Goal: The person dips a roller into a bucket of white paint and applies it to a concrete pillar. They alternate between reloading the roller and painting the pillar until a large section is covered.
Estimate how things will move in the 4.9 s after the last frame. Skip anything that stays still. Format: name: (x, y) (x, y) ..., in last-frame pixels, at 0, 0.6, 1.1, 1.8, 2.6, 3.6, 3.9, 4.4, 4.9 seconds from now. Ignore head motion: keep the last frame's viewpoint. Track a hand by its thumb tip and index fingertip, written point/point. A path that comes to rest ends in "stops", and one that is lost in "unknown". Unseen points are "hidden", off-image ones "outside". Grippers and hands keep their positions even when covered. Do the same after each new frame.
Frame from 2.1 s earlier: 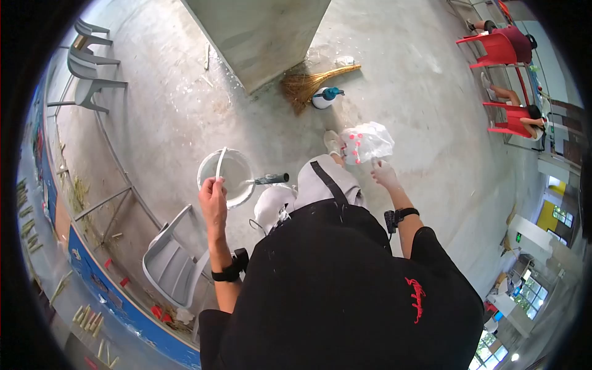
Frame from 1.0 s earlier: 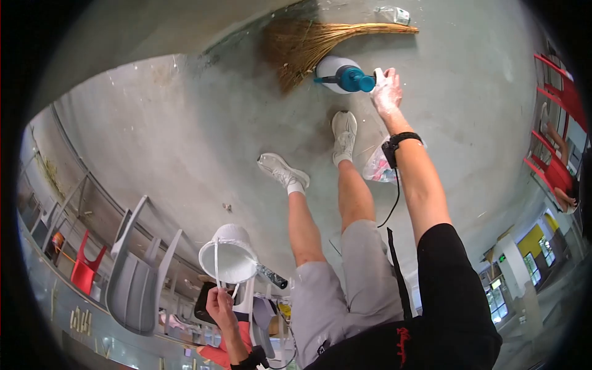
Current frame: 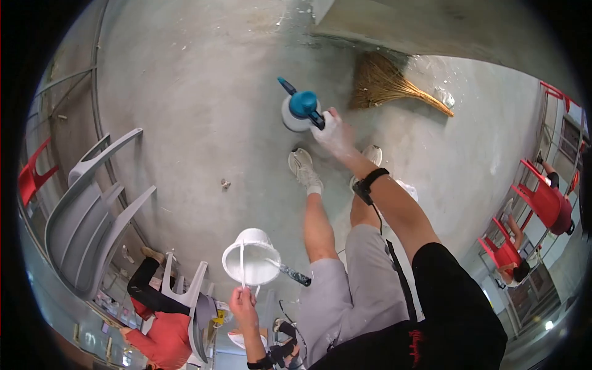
white paint bucket: (252, 259) (244, 274) (254, 299) (527, 331) (527, 340) (455, 334) (435, 295) (465, 241) (476, 192)
paint roller with dark handle: (283, 269) (283, 269) (283, 269) (283, 269) (283, 269) (370, 117) (384, 128) (388, 140) (418, 119)
white and teal spray bottle: (302, 108) (249, 89) stops
left hand: (246, 289)/(248, 293) (235, 301)/(238, 304) (245, 316)/(251, 320) unknown
right hand: (315, 126)/(324, 121) (275, 115)/(285, 99) (467, 244)/(467, 251) (552, 242)/(548, 235) (579, 228)/(576, 216) (478, 261)/(485, 240) (504, 289)/(516, 259) (522, 305)/(522, 276) (539, 283)/(537, 262)

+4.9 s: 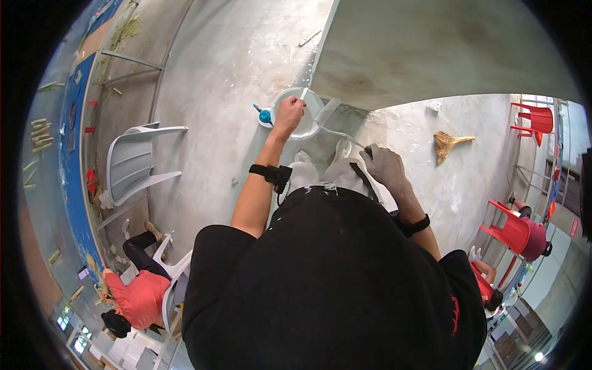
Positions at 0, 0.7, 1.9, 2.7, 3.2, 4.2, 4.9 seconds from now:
white paint bucket: (300, 114) (300, 115) (280, 134) (234, 200) (197, 216) (210, 204) (217, 199)
paint roller with dark handle: (337, 132) (359, 91) (362, 71) (370, 69) (391, 24) (365, 59) (361, 56)
left hand: (302, 102)/(305, 108) (301, 105)/(302, 110) (275, 129)/(277, 134) (221, 200)/(224, 202) (191, 213)/(193, 215) (195, 207)/(198, 210) (201, 201)/(204, 204)
right hand: (364, 154)/(372, 155) (370, 127)/(373, 128) (359, 99)/(356, 104) (372, 97)/(368, 104) (376, 61)/(365, 70) (358, 84)/(350, 94) (355, 79)/(348, 90)

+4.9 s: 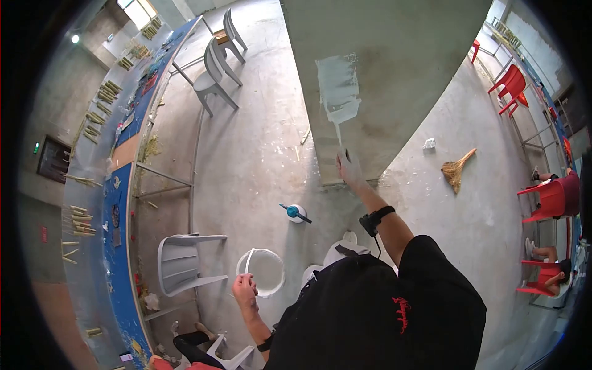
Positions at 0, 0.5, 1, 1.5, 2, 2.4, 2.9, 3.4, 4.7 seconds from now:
white paint bucket: (261, 272) (268, 266) (266, 262) (270, 264) (270, 262) (270, 259) stops
paint roller with dark handle: (339, 132) (343, 132) (336, 141) (327, 131) (313, 11) outside (294, 50) (317, 115) (306, 92)
left hand: (247, 274)/(251, 277) (252, 265)/(256, 269) (251, 264)/(253, 266) (255, 265)/(258, 268) (257, 261)/(261, 264) (257, 258)/(261, 261) (258, 256)/(262, 259) (258, 254)/(262, 257) (264, 255)/(267, 258)
right hand: (339, 151)/(338, 161) (342, 147)/(342, 155) (342, 163)/(341, 175) (336, 161)/(336, 171) (327, 55)/(321, 71) (290, 3)/(282, 23) (304, 90)/(302, 103) (321, 143)/(319, 152) (314, 121)/(313, 137)

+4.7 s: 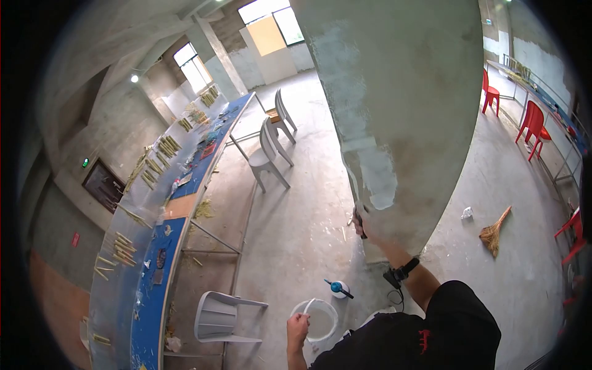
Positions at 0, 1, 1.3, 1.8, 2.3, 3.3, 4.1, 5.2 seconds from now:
white paint bucket: (315, 319) (316, 321) (318, 320) (321, 317) (322, 314) (320, 319) (323, 321) (328, 318)
paint roller with dark handle: (352, 179) (318, 65) (342, 144) (368, 220) (350, 180) (352, 186) (367, 218) (377, 234)
left hand: (307, 315)/(309, 319) (308, 315)/(311, 319) (309, 315)/(312, 318) (313, 313)/(315, 317) (314, 312)/(316, 314) (314, 314)/(315, 318) (316, 317)/(317, 321) (321, 317)/(321, 320)
right hand: (358, 203)/(357, 216) (331, 94)/(329, 110) (350, 169)/(348, 183) (371, 237)/(369, 249) (358, 205)/(357, 219) (356, 211)/(355, 223) (371, 234)/(366, 247) (379, 246)/(376, 256)

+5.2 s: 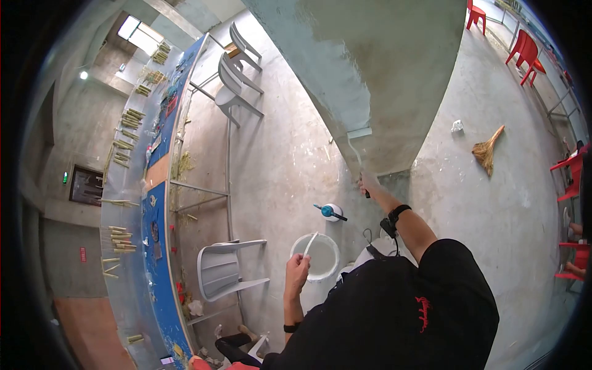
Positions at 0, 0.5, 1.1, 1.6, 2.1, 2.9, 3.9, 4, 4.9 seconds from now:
white paint bucket: (315, 256) (317, 254) (319, 251) (314, 256) (316, 251) (329, 219) (332, 210) (335, 211) (343, 208)
paint roller with dark handle: (357, 154) (354, 125) (294, 7) (347, 121) (358, 158) (353, 227) (356, 211) (359, 213) (368, 213)
right hand: (362, 167)/(360, 178) (358, 140)/(357, 154) (305, 32)/(308, 55) (356, 145)/(356, 159) (370, 173)/(375, 181) (373, 222)/(386, 224) (369, 211)/(372, 203) (370, 214)/(375, 207) (380, 210)/(387, 204)

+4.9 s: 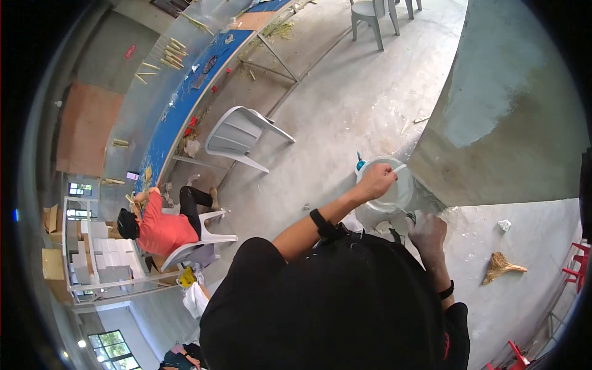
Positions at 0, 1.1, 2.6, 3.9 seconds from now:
white paint bucket: (387, 185) (390, 178) (370, 180) (352, 171)
paint roller with dark handle: (400, 210) (409, 206) (487, 141) (478, 151)
left hand: (395, 175)/(393, 179) (391, 164)/(392, 169) (367, 167)/(369, 172) (355, 158)/(358, 164)
right hand: (409, 219)/(418, 220) (425, 231)/(432, 224) (467, 178)/(471, 179) (463, 173)/(451, 181)

